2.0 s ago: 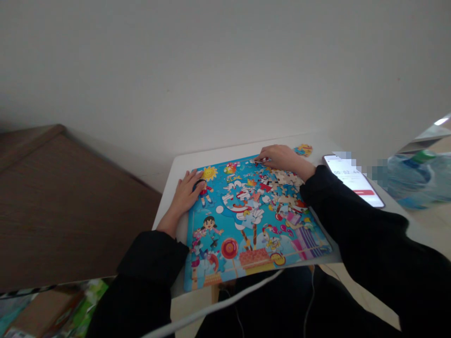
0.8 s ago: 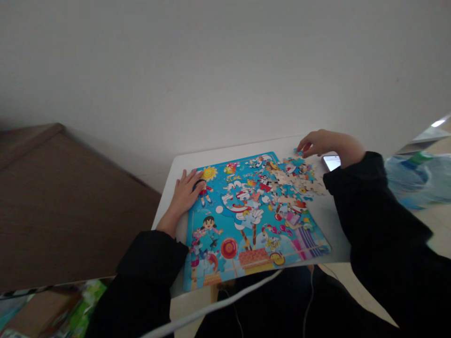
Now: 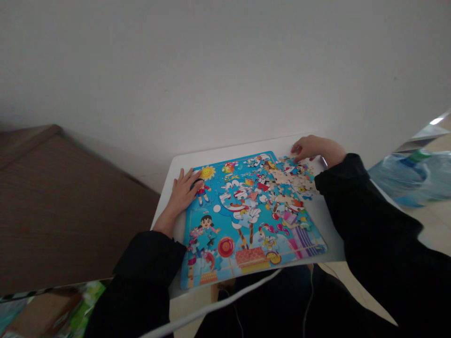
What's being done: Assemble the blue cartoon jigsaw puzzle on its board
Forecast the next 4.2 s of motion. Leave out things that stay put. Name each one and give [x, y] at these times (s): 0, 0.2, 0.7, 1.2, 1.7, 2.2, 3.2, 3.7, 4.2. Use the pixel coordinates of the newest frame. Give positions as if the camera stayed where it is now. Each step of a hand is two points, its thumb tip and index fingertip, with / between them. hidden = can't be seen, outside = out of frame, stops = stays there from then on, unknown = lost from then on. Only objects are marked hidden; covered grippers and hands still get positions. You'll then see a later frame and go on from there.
multicolored puzzle piece: [294, 155] [292, 156] [287, 152] [284, 152] [264, 159] [262, 159] hidden hidden hidden
right hand: [294, 163]/[290, 158] [294, 163]/[290, 158] [287, 157]/[286, 150] [289, 154]/[284, 151] [264, 164]/[258, 165] [289, 158]/[284, 155] [288, 153]/[284, 151] [299, 172]/[294, 162] [301, 166]/[294, 152]

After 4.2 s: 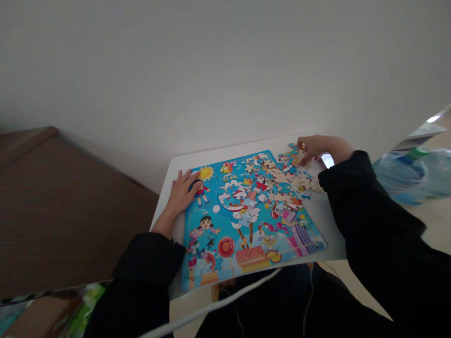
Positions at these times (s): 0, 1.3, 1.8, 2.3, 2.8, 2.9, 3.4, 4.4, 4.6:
right hand: [300, 165]/[293, 151] [289, 160]/[281, 155] [291, 169]/[285, 161] [293, 157]/[299, 156] [287, 154]/[284, 146] [282, 160]/[273, 152] [269, 164]/[264, 153] [280, 177]/[274, 168] [282, 177]/[277, 171]

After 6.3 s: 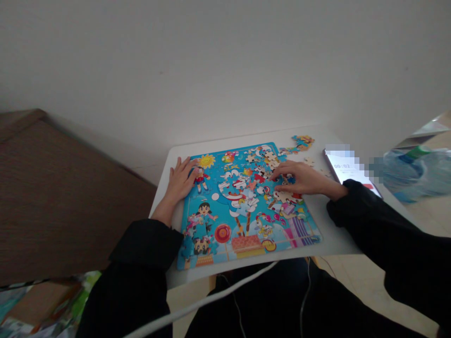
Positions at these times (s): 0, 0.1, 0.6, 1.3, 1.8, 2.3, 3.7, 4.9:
left hand: [196, 168]/[198, 160] [197, 168]/[198, 161] [197, 169]/[198, 161] [197, 170]/[199, 162] [197, 229]/[204, 174] [208, 233]/[215, 182] [203, 177]/[201, 168] [203, 177]/[202, 169]
right hand: [275, 189]/[271, 182] [275, 187]/[273, 182] [264, 188]/[258, 187] [245, 169]/[239, 168] [278, 178]/[274, 171] [279, 178]/[279, 176] [277, 183]/[273, 175] [274, 178]/[270, 171]

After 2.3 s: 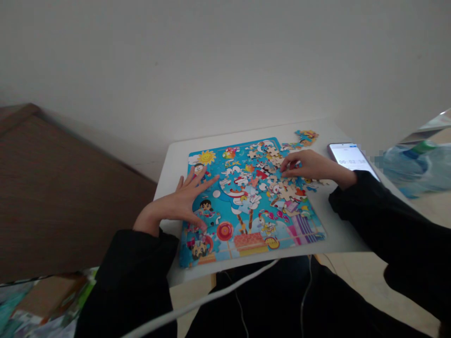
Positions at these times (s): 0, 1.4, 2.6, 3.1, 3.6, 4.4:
red patterned puzzle piece: hidden hidden hidden [276, 170] [282, 163] [279, 164]
left hand: [209, 230]/[216, 179] [203, 174]/[202, 165] stops
right hand: [282, 175]/[281, 172] [280, 180]/[275, 171] [276, 174]/[272, 167] [279, 174]/[277, 175] [287, 164]/[283, 164] [277, 163]/[276, 172]

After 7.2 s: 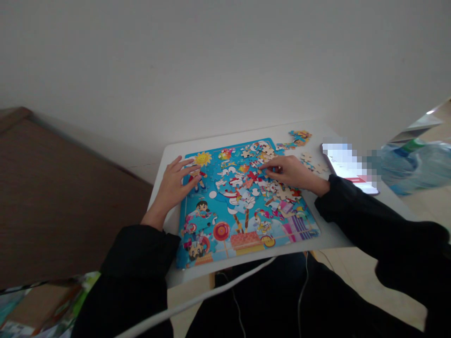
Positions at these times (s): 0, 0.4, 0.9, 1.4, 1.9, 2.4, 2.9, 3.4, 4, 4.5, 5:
blue puzzle piece: hidden hidden [262, 171] [204, 173] [204, 176] [204, 176] [205, 174] [204, 177] [208, 173] [210, 176] [210, 177]
right hand: [266, 172]/[260, 170] [265, 175]/[255, 169] [263, 181]/[267, 178] [201, 175]/[205, 178] [200, 180]/[205, 174] [202, 180]/[204, 174] [208, 175]/[203, 176] [214, 173]/[205, 180] [208, 176]/[204, 172] [212, 179]/[211, 174] [211, 181]/[211, 176]

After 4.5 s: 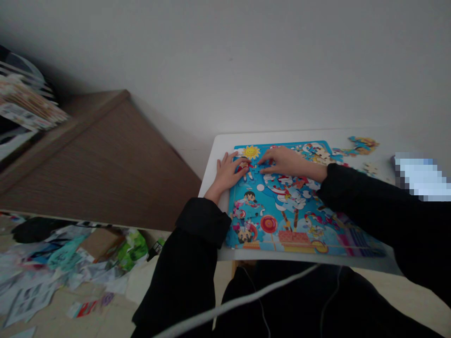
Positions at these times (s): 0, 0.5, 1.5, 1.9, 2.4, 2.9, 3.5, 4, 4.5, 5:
cream puzzle piece: hidden hidden hidden hidden hidden [329, 191] [332, 184] [329, 182] [332, 178] [333, 184]
right hand: [260, 171]/[257, 166] [258, 173]/[256, 168] [263, 173]/[260, 175] [299, 157]/[288, 157] [336, 182]/[324, 176] [332, 191]/[328, 189] [339, 183]/[332, 179] [328, 186]/[328, 180] [339, 178]/[331, 177] [332, 187]/[329, 187]

